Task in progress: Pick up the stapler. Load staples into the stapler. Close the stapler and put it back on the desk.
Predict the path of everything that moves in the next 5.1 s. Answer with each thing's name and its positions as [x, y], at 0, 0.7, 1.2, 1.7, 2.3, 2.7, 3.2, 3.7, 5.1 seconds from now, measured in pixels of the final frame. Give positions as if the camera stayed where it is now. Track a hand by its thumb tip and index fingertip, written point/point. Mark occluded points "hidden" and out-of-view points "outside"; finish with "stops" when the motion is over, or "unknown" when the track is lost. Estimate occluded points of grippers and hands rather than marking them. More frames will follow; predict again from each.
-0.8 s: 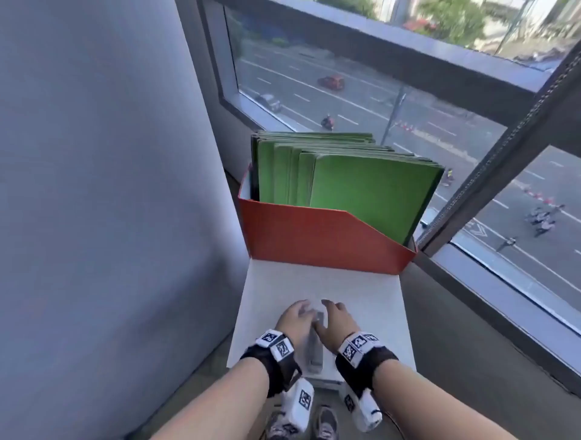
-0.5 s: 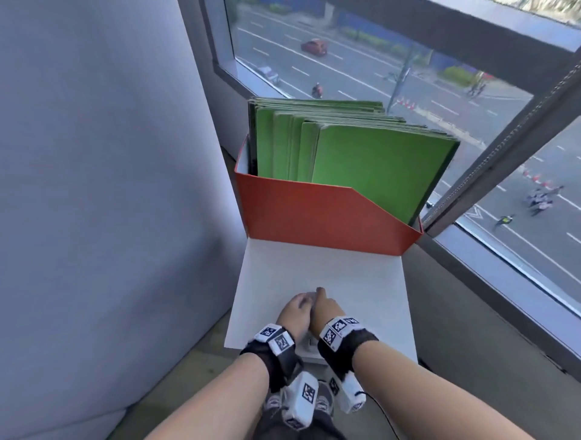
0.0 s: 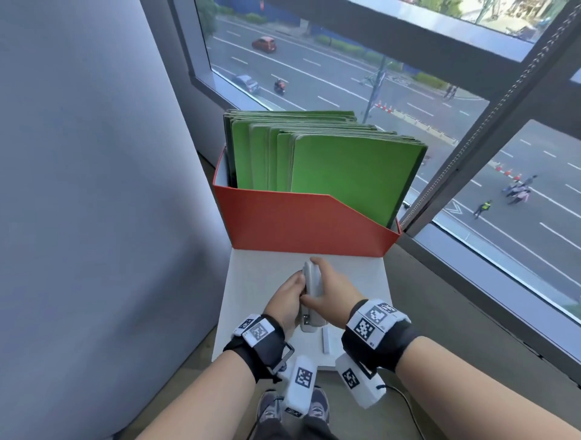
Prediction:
light grey stapler: [312, 293] [307, 304] [311, 271] [307, 279] [301, 282] [300, 284] [304, 286] [301, 285] [306, 287]
strip of staples: [326, 340] [326, 340] [326, 340] [326, 340] [323, 315] [321, 297] hidden hidden hidden
left hand: [302, 276]/[320, 273] [305, 279]/[321, 282] [304, 268]/[318, 269] [305, 271]/[315, 280] [301, 275]/[305, 280] [300, 277]/[305, 281] [303, 277]/[309, 280] [298, 274]/[304, 279] [299, 273]/[311, 286]
right hand: [304, 293]/[311, 257] [319, 280]/[326, 286] [315, 227]/[334, 227] [334, 266]/[338, 269] [324, 329]/[326, 321] [324, 286]/[324, 287] [306, 280]/[310, 282] [302, 298]/[305, 295] [309, 233]/[309, 230]

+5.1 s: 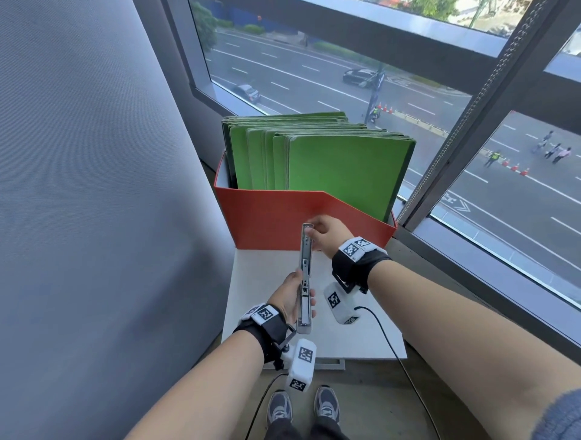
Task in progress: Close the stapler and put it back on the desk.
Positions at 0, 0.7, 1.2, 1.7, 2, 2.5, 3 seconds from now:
light grey stapler: [305, 279] [305, 285] [307, 284] [307, 283] [300, 277] [253, 269] [252, 270]
left hand: [299, 268]/[311, 280] [314, 265]/[310, 264] [315, 270]/[310, 261] [312, 267]/[311, 261] [304, 276]/[298, 261] [255, 272]/[258, 262] [254, 275]/[258, 262]
right hand: [307, 229]/[307, 227] [313, 279]/[320, 280] [305, 302]/[308, 300] [305, 298]/[308, 298] [296, 290]/[296, 279] [247, 285]/[251, 286] [244, 284]/[250, 288]

